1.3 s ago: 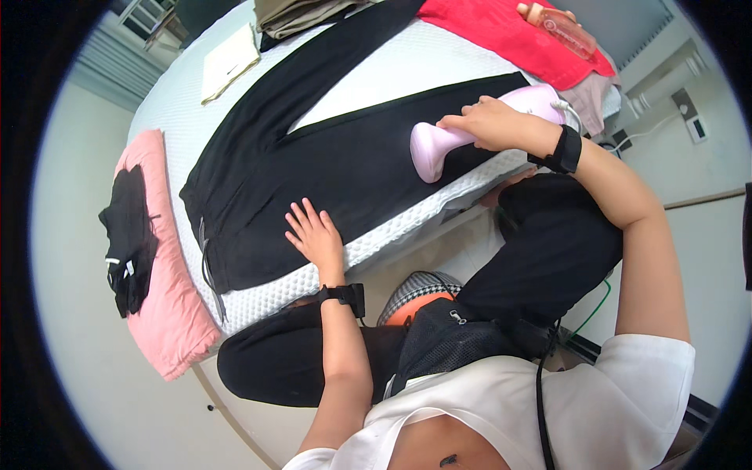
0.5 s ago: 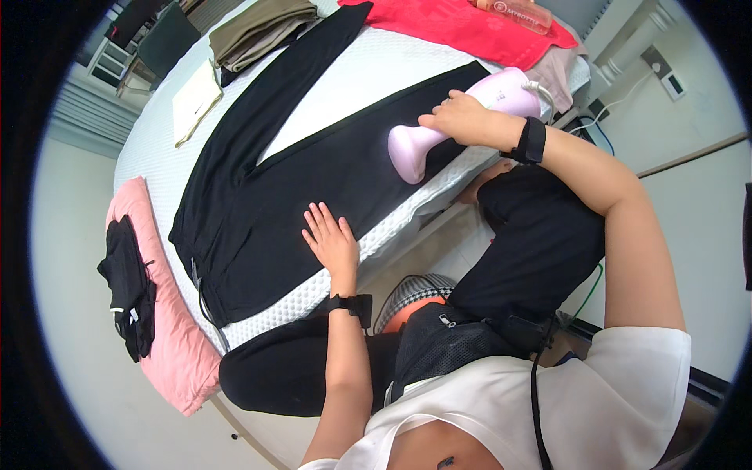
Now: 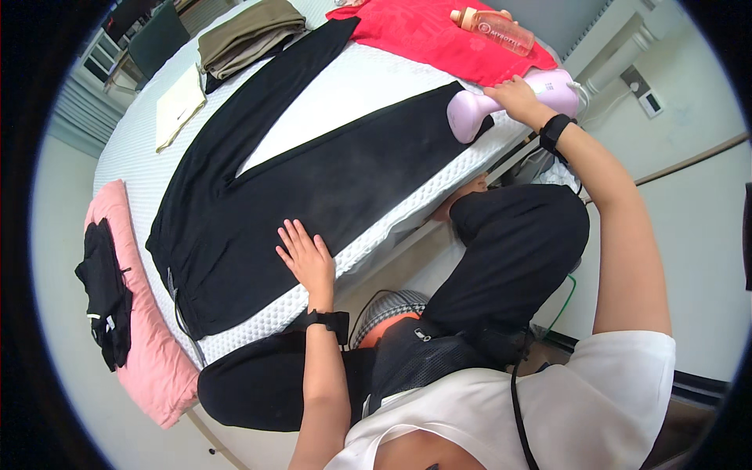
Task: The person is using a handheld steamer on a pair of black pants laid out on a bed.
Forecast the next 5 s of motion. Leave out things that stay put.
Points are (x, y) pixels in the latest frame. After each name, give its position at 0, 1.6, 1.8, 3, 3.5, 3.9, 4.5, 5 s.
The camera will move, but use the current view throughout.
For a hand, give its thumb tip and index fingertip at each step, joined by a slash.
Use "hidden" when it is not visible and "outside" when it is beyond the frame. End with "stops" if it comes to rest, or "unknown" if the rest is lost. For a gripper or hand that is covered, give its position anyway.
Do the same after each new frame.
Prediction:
pink handheld steamer: (515, 100) (517, 86) (457, 82) (435, 80) (496, 71) (515, 66) (528, 95) (511, 103)
left hand: (316, 237)/(295, 221) (320, 237)/(301, 221) (321, 237)/(301, 221) (271, 188)/(256, 172) unknown
right hand: (500, 98)/(490, 97) (511, 86)/(498, 82) (454, 88)/(433, 82) (430, 86)/(414, 81) (483, 73)/(473, 70) (504, 70)/(493, 65) (523, 89)/(507, 78) (514, 99)/(503, 92)

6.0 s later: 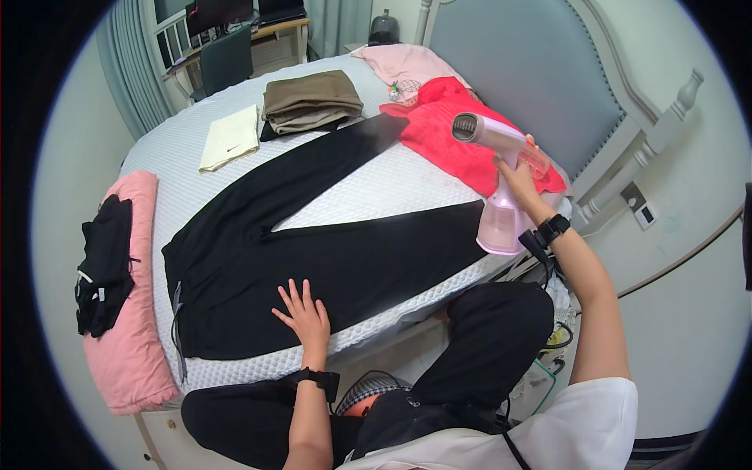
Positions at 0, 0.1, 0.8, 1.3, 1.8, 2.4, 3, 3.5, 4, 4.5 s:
pink handheld steamer: (504, 182) (501, 183) (494, 192) (485, 186) (480, 189) stops
black pants with gray drawstring: (288, 256) (288, 256) (288, 256) (276, 258) (285, 255) (272, 291) (255, 253) (271, 249) (288, 248) (297, 247)
right hand: (494, 159)/(497, 160) (490, 158)/(494, 160) (488, 190)/(489, 180) (487, 198)/(491, 186) (476, 249)/(482, 236) (467, 221)/(469, 216) (372, 110)/(388, 101) (400, 148)/(407, 153) (413, 165)/(415, 171) (417, 173)/(418, 182)

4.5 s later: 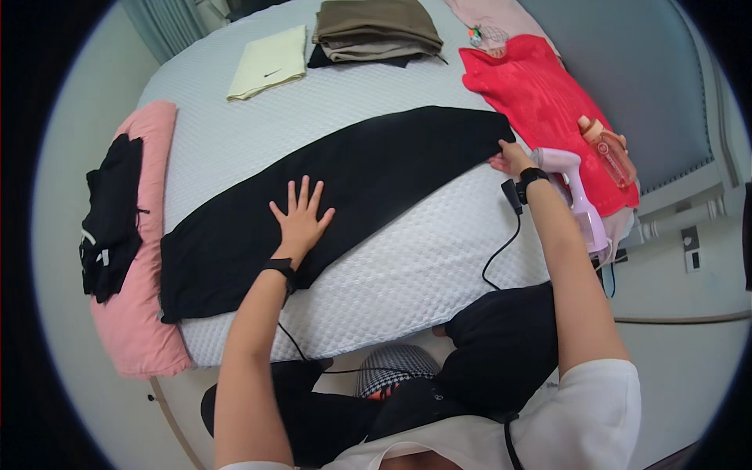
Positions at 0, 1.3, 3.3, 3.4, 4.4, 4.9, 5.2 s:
black pants with gray drawstring: (341, 194) (350, 189) (320, 200) stops
left hand: (332, 212)/(320, 183) (305, 170)/(299, 167) (175, 247)/(162, 248) (179, 250)/(166, 251) (278, 237)/(266, 211) (281, 236)/(267, 210) (246, 225)/(231, 203)
right hand: (495, 137)/(493, 146) (500, 103)/(501, 96) (509, 137)/(506, 136) (508, 138)/(505, 137) (369, 181)/(363, 153) (447, 151)/(441, 129) (459, 130)/(468, 110)

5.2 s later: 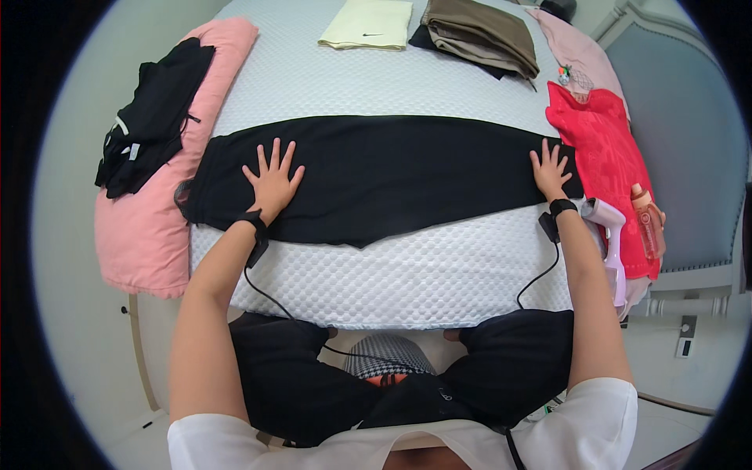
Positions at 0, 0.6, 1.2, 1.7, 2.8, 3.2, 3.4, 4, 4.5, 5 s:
black pants with gray drawstring: (382, 176) (382, 176) (382, 176) (375, 170) (337, 176) (333, 171) (345, 174) (340, 175) stops
left hand: (300, 169)/(292, 142) (362, 159)/(357, 132) (321, 163)/(316, 137) (208, 190)/(206, 202) (210, 182)/(192, 182) (362, 163)/(356, 176) (355, 147)/(348, 159) (356, 179)/(332, 162) (249, 182)/(239, 166) (330, 187)/(311, 176)
right hand: (529, 156)/(542, 141) (502, 152)/(511, 135) (534, 171)/(542, 159) (549, 177)/(543, 180) (410, 200)/(408, 188) (435, 186)/(427, 173) (436, 183)/(423, 164) (484, 189)/(470, 158) (474, 179)/(477, 167) (472, 179)/(485, 164)

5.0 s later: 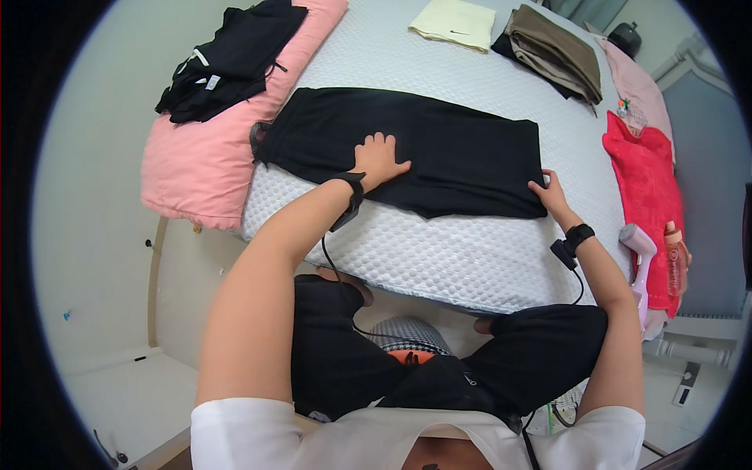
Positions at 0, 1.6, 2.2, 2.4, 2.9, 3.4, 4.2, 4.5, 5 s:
black pants with gray drawstring: (409, 152) (466, 159) (471, 163) (472, 163) (476, 161) (477, 162) (517, 141) (492, 150) (473, 180)
left hand: (402, 159)/(386, 145) (521, 225)/(533, 203) (416, 181)/(388, 169) (421, 184)/(392, 168) (428, 186)/(398, 164) (418, 182)/(397, 167) (440, 127)/(427, 107) (416, 161)/(381, 133) (451, 170)/(447, 143)
right hand: (529, 183)/(542, 172) (537, 189)/(544, 179) (518, 168)/(527, 176) (514, 169)/(513, 170) (515, 163)/(512, 165) (529, 177)/(531, 175) (586, 145)/(578, 139) (557, 176)/(554, 164) (477, 175)/(489, 147)

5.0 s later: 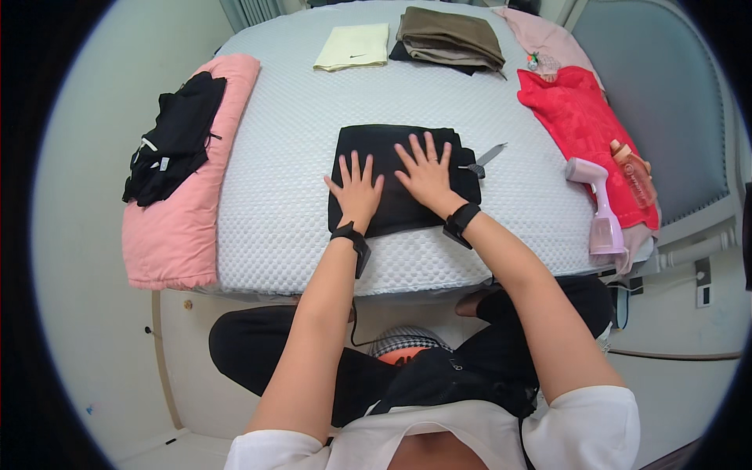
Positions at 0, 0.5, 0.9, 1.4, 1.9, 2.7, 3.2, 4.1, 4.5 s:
black pants with gray drawstring: (399, 179) (399, 179) (407, 178) (407, 163) (407, 163) (407, 163) (407, 163) (395, 198) (441, 196)
stack of folded brown and khaki clothes: (450, 39) (450, 39) (450, 39) (450, 39) (450, 39) (454, 46) (455, 49) (488, 104) (498, 151)
left hand: (379, 177)/(368, 156) (379, 190)/(370, 169) (349, 183)/(325, 172) (392, 159)/(376, 132) unknown
right hand: (403, 173)/(403, 145) (413, 179)/(420, 154) (456, 171)/(480, 154) (464, 120)/(486, 105) (609, 30)/(613, 20) (478, 67)/(487, 60) (478, 76)/(481, 76) (496, 153)/(499, 154) (521, 206)/(518, 215)

